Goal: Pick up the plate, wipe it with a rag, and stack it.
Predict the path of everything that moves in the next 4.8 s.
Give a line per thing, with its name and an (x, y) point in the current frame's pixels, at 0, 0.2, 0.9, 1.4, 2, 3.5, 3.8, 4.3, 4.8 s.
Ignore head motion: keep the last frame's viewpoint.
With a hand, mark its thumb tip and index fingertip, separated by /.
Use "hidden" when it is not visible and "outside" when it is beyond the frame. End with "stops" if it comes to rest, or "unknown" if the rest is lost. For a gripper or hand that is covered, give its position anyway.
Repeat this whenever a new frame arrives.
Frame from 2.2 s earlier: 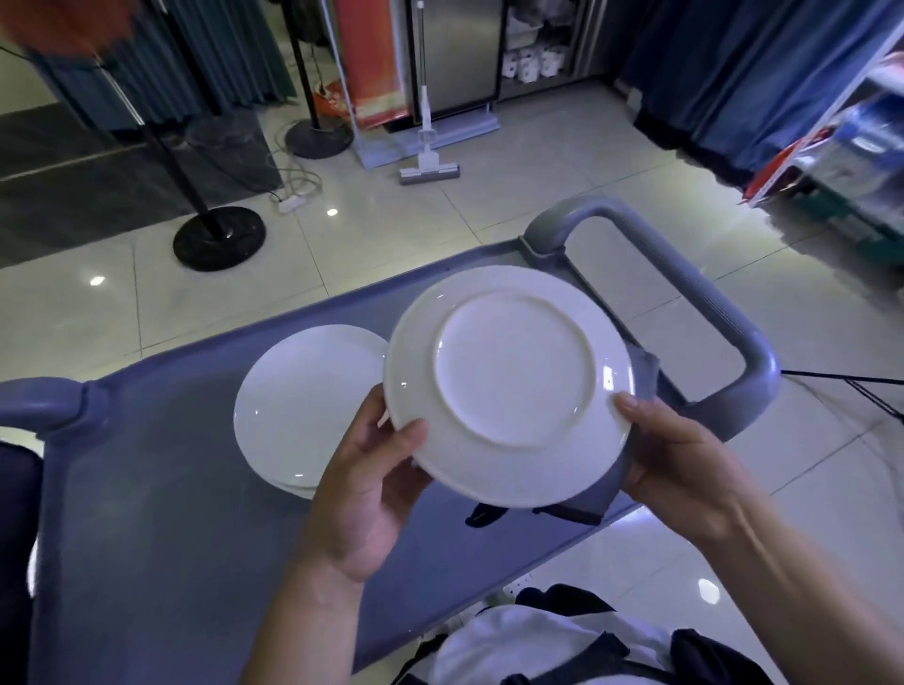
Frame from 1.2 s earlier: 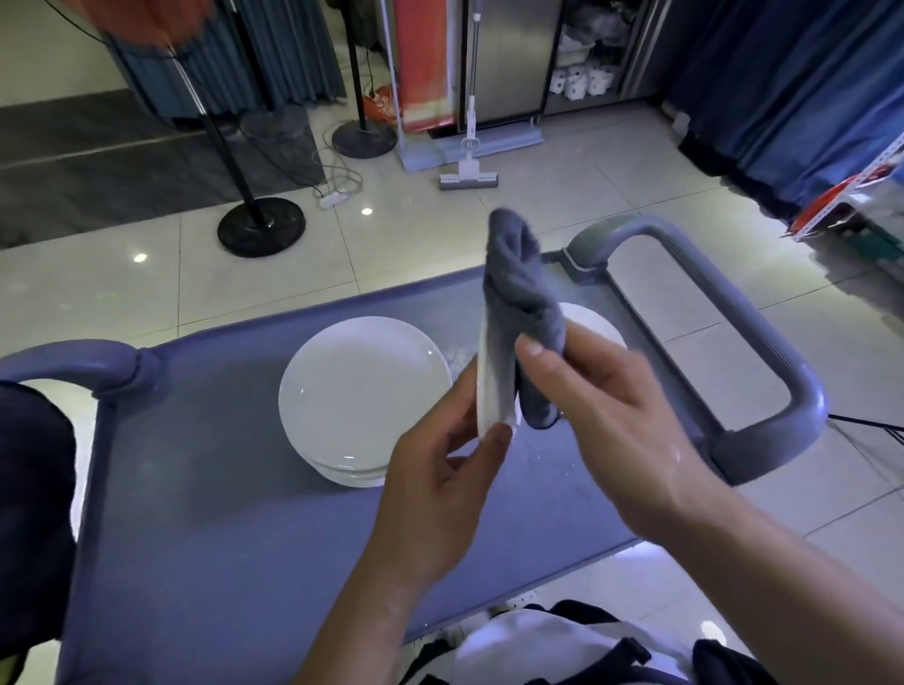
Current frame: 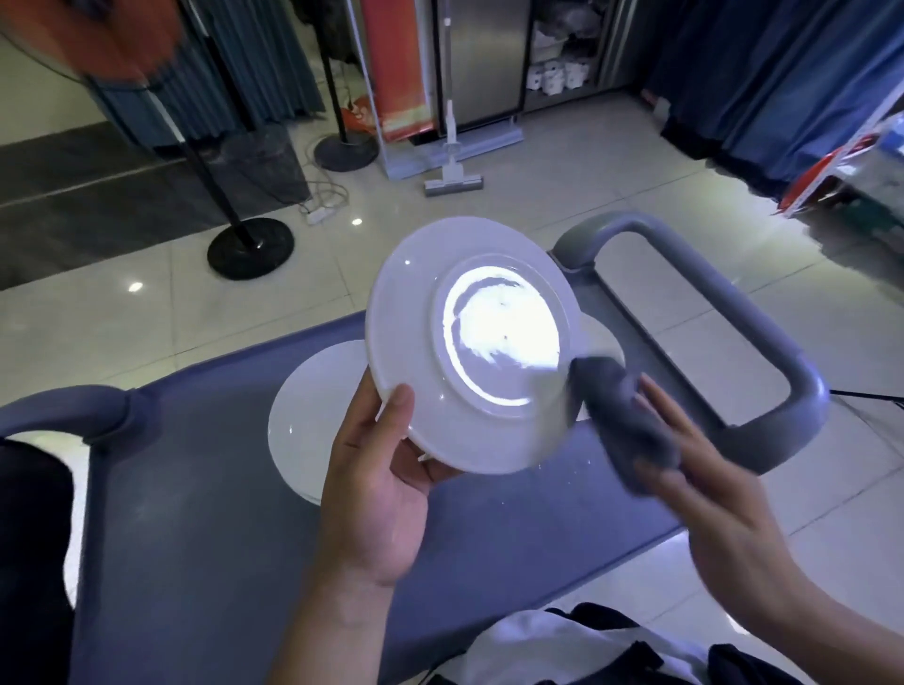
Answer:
white round plate: (476, 345) (464, 346) (448, 369) (529, 418) (449, 374) (575, 394) (599, 391) (591, 389) (480, 383)
gray and purple rag: (621, 419) (610, 399) (530, 389) (517, 302) (532, 346) (668, 353) (668, 416) (597, 275) (562, 487)
left hand: (412, 388)/(424, 331) (407, 392)/(414, 333) (388, 411)/(396, 356) (431, 406)/(441, 354) (409, 394)/(405, 347) (493, 293)/(509, 275) (580, 465)/(523, 358) (555, 481)/(533, 379) (463, 475)/(434, 380)
right hand: (638, 446)/(614, 414) (635, 366)/(611, 358) (544, 488)/(510, 432) (574, 404)/(515, 364) (510, 403)/(490, 404) (656, 390)/(655, 356) (655, 421)/(634, 404) (613, 326)/(590, 296) (583, 449)/(564, 471)

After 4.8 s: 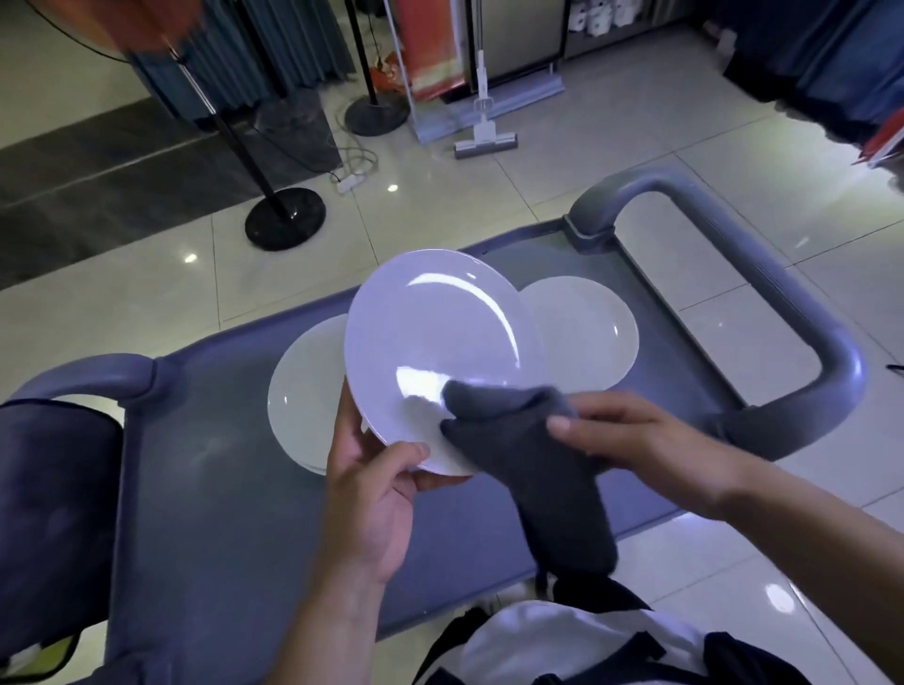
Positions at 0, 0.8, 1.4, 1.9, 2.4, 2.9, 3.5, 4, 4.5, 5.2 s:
white round plate: (442, 362) (474, 357) (414, 357) (490, 410) (570, 428) (570, 339) (579, 335) stops
white round plate: (322, 391) (322, 391) (322, 391) (322, 391) (322, 391) (322, 391) (322, 391) (359, 390) (330, 358) (284, 330)
gray and purple rag: (544, 466) (504, 459) (678, 439) (611, 506) stops
left hand: (427, 453)/(401, 357) (385, 402)/(448, 384) (375, 425)/(366, 372) (430, 463)/(439, 409) (506, 436)/(508, 397) (539, 357)/(538, 337) (518, 364)/(491, 311) (307, 445)/(274, 408) (261, 434)/(238, 371) (243, 442)/(218, 372)
right hand: (545, 432)/(529, 453) (463, 457)/(455, 466) (670, 492)/(649, 468) (617, 488)/(606, 474) (661, 390)/(656, 404) (638, 305)/(634, 301) (573, 370)/(577, 324) (428, 362)/(423, 364) (407, 353)/(389, 346) (376, 316)/(345, 290)

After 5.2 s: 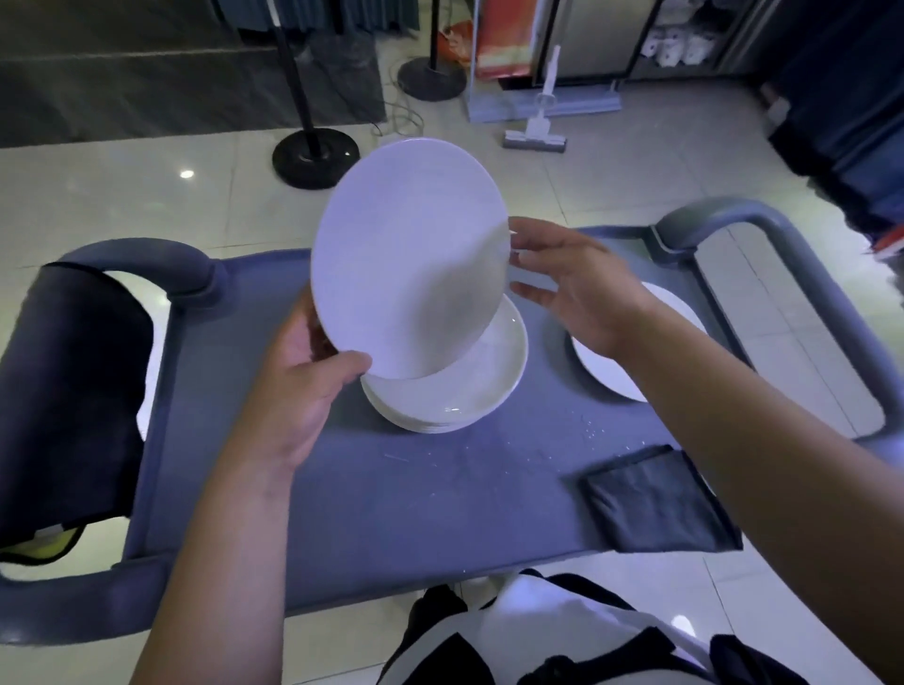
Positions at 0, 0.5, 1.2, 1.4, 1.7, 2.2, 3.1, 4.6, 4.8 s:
white round plate: (410, 258) (502, 356) (579, 335) (627, 326) (618, 333) (580, 324) (673, 401) (577, 374) (599, 386)
gray and purple rag: (658, 504) (658, 504) (694, 427) (746, 299) (623, 315) (616, 421) (682, 299) (715, 187) (551, 339)
left hand: (368, 361)/(361, 282) (485, 430)/(466, 362) (581, 413)/(574, 324) (634, 405)/(644, 315) (651, 409)/(650, 314) (666, 412)/(609, 344) (720, 473)/(710, 402) (521, 447)/(527, 360) (524, 450)/(544, 370)
right hand: (521, 266)/(494, 232) (673, 601)/(651, 531) (727, 392)/(720, 392) (790, 265)/(792, 253) (642, 297)/(654, 282) (665, 425)/(653, 431) (713, 391)/(704, 297) (749, 197)/(782, 91) (549, 402)/(539, 307)

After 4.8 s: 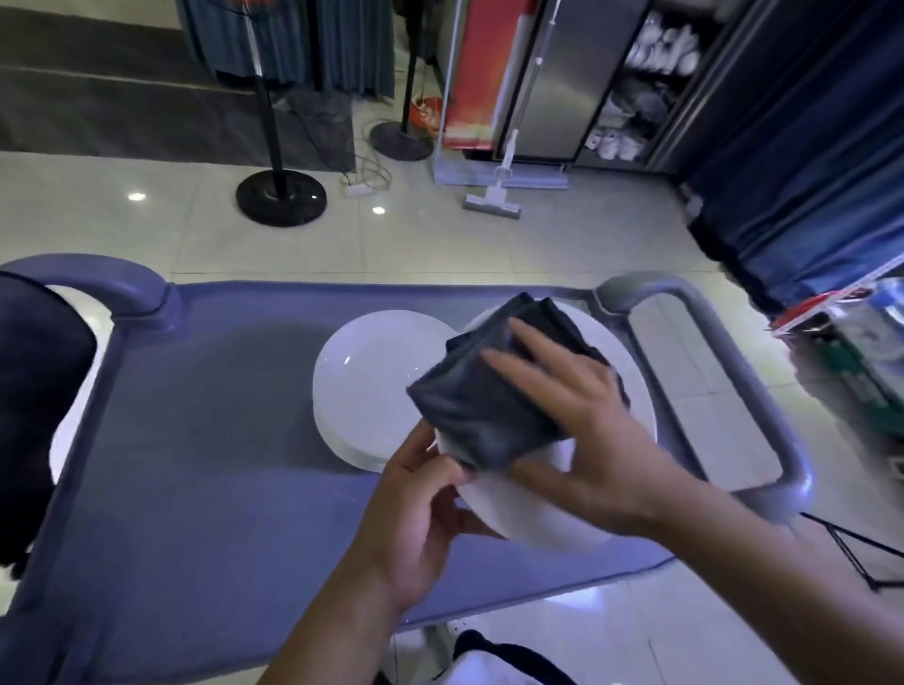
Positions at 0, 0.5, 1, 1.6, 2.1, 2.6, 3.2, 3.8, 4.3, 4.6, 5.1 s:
white round plate: (547, 424) (504, 409) (500, 402) (547, 442) (562, 447) (560, 449) (565, 423) (627, 398) (626, 412) (645, 420) (723, 467)
gray and purple rag: (506, 379) (563, 388) (584, 493) (575, 489) (567, 451) (596, 504) (582, 440) (697, 462) (697, 461) (733, 335) (638, 406)
left hand: (479, 479)/(499, 406) (460, 469)/(478, 400) (461, 452)/(472, 384) (491, 491)/(520, 428) (497, 493)/(524, 432) (506, 504)/(531, 436) (523, 466)/(542, 409) (622, 358)/(592, 319) (631, 417)/(608, 377) (635, 446)/(627, 400) (737, 490)/(696, 428)
right hand: (503, 435)/(498, 348) (549, 432)/(547, 365) (645, 409)/(582, 413) (565, 436)/(567, 423) (615, 388)/(615, 378) (607, 472)/(597, 437) (584, 521)/(567, 446) (646, 458)/(665, 421) (684, 448)/(667, 432) (709, 396)/(709, 352) (655, 348)/(609, 317)

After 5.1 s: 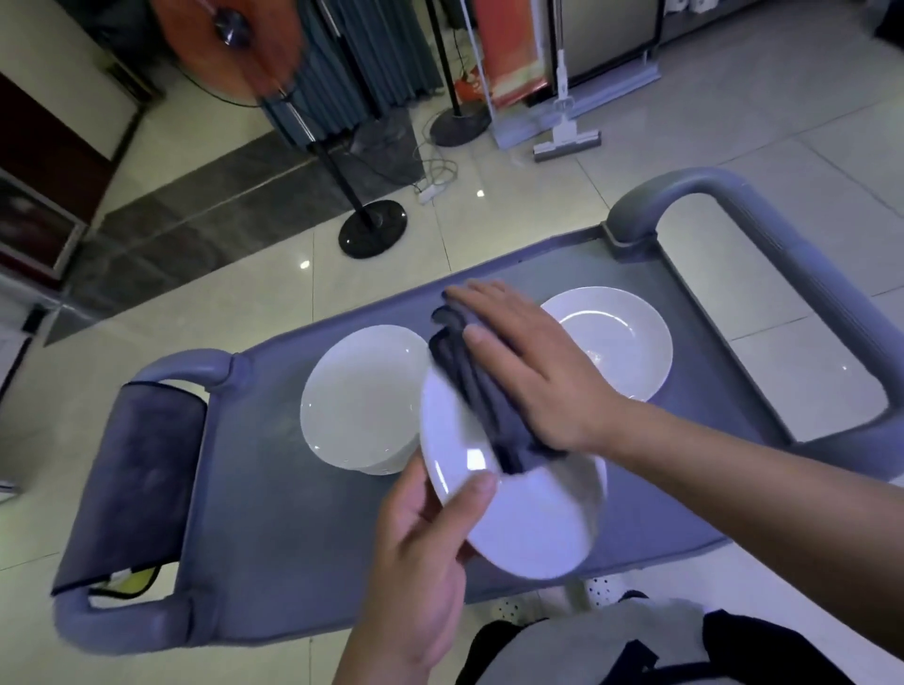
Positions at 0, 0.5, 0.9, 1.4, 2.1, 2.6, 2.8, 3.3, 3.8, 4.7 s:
white round plate: (513, 459) (529, 435) (557, 416) (482, 403) (448, 395) (485, 437) (467, 430) (394, 422) (431, 432) (412, 425)
gray and purple rag: (487, 391) (488, 376) (483, 408) (501, 453) (531, 361) (452, 365) (502, 367) (463, 458) (518, 504) (658, 553)
left hand: (506, 489)/(498, 414) (526, 463)/(523, 383) (450, 423)/(506, 371) (448, 431)/(489, 387) (359, 420)/(397, 361) (423, 430)/(459, 398) (421, 447)/(452, 425) (329, 416)/(366, 388) (374, 417)/(406, 394) (359, 412)/(382, 392)
right hand: (468, 327)/(446, 300) (466, 336)/(440, 274) (461, 424)/(437, 330) (480, 457)/(485, 367) (525, 329)/(530, 259) (447, 352)/(414, 286) (491, 308)/(470, 290) (485, 451)/(429, 401) (532, 520)/(531, 472) (617, 613)/(622, 556)

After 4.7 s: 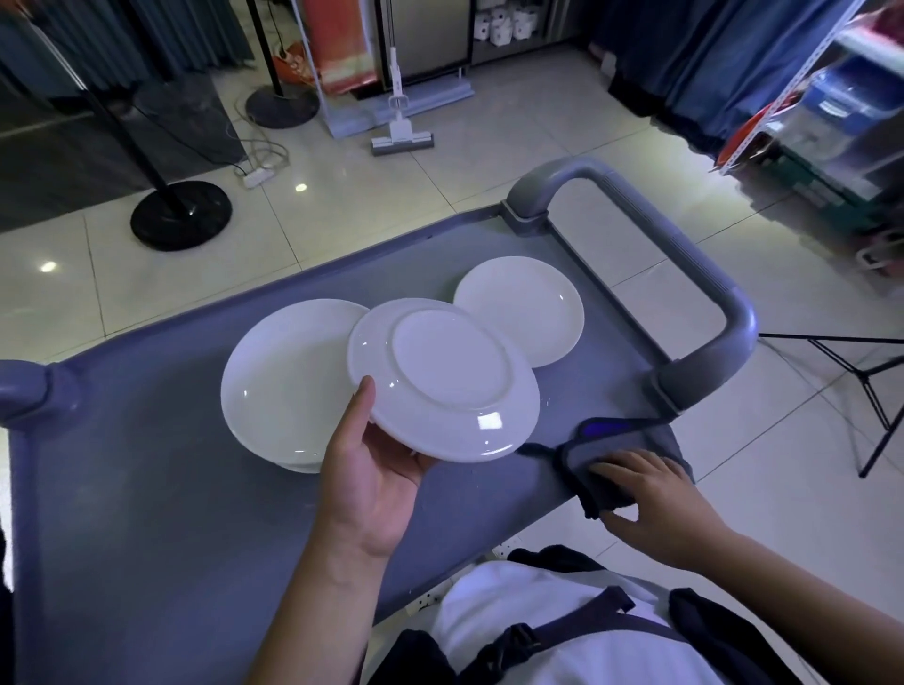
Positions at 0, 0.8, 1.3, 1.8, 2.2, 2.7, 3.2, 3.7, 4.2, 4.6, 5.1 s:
white round plate: (444, 380) (532, 354) (543, 365) (611, 494) (709, 644) (677, 665) (638, 619) (628, 599) (823, 618) (725, 495) (544, 336)
gray and purple rag: (621, 459) (538, 529) (538, 529) (538, 529) (538, 529) (538, 529) (544, 529) (559, 546) (661, 572) (562, 563) (466, 509)
left hand: (377, 377)/(400, 351) (428, 361)/(403, 319) (493, 430)/(479, 338) (553, 545)/(558, 457) (668, 656)/(668, 588) (580, 605)/(578, 599) (555, 550)/(533, 522) (563, 556)/(559, 554) (688, 610)/(671, 599) (557, 609)/(548, 580) (467, 534)/(443, 516)
right hand: (604, 517)/(591, 473) (599, 357)/(589, 348) (606, 388)/(581, 380) (713, 560)/(675, 515) outside/(740, 659) outside (644, 639)/(651, 628) (634, 630)/(637, 613) outside/(881, 667) (787, 570)/(793, 541) (581, 380)/(579, 362)

